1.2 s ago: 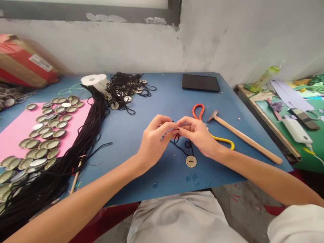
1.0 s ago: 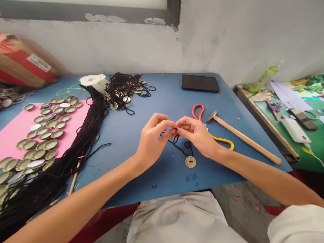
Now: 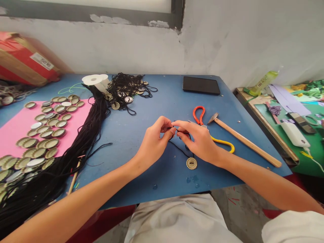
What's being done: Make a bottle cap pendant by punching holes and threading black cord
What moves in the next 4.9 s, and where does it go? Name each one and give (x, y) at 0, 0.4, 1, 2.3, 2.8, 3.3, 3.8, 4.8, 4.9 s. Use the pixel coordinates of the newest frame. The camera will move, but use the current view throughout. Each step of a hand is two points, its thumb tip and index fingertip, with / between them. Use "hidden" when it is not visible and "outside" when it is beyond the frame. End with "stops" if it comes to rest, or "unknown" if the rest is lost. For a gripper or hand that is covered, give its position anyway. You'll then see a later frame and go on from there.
left hand: (174, 129)/(172, 131) (175, 130)/(172, 131) (182, 134)/(175, 137) (188, 133)/(178, 139) (181, 133)/(175, 135) (177, 133)/(174, 136) stops
right hand: (178, 133)/(171, 127) (184, 129)/(175, 132) (181, 136)/(178, 139) (183, 136)/(176, 136) (180, 130)/(179, 132) (178, 131)/(179, 135) (180, 131)/(178, 133) stops

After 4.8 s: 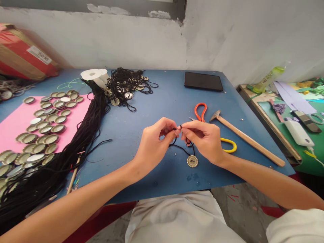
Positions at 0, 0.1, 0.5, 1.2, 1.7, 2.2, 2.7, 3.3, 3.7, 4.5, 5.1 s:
right hand: (181, 131)/(178, 131) (181, 131)/(178, 131) (181, 131)/(179, 133) (181, 130)/(179, 134) (181, 128)/(180, 132) (181, 131)/(178, 137) (176, 136)/(175, 138) (177, 129)/(177, 136) (178, 129)/(178, 135) (183, 130)/(178, 131) (182, 130)/(178, 135)

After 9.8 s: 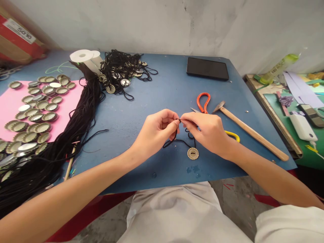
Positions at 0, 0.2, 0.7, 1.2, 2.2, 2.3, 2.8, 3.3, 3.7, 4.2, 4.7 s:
right hand: (183, 120)/(179, 123) (185, 122)/(179, 123) (187, 125)/(182, 130) (186, 123)/(182, 126) (188, 124)/(180, 124) (187, 124)/(181, 126) (186, 122)/(183, 127) (184, 121)/(180, 124) (188, 123)/(178, 121) (185, 123)/(179, 124) (186, 122)/(181, 126)

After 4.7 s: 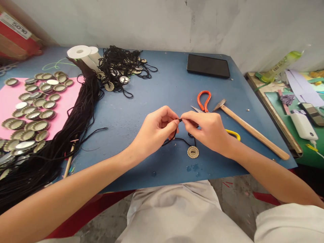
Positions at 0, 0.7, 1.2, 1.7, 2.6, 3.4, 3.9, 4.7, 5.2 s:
left hand: (180, 123)/(177, 124) (179, 121)/(176, 123) (179, 122)/(176, 123) (178, 123)/(176, 125) (176, 121)/(182, 118) (182, 120)/(184, 123) (184, 122)/(180, 126) (179, 126)/(182, 130) (179, 127)/(183, 132)
right hand: (186, 120)/(181, 124) (183, 119)/(179, 121) (183, 120)/(179, 122) (187, 120)/(182, 124) (187, 119)/(185, 123) (189, 119)/(185, 123) (189, 118)/(185, 124) (189, 122)/(189, 126) (189, 123)/(190, 127)

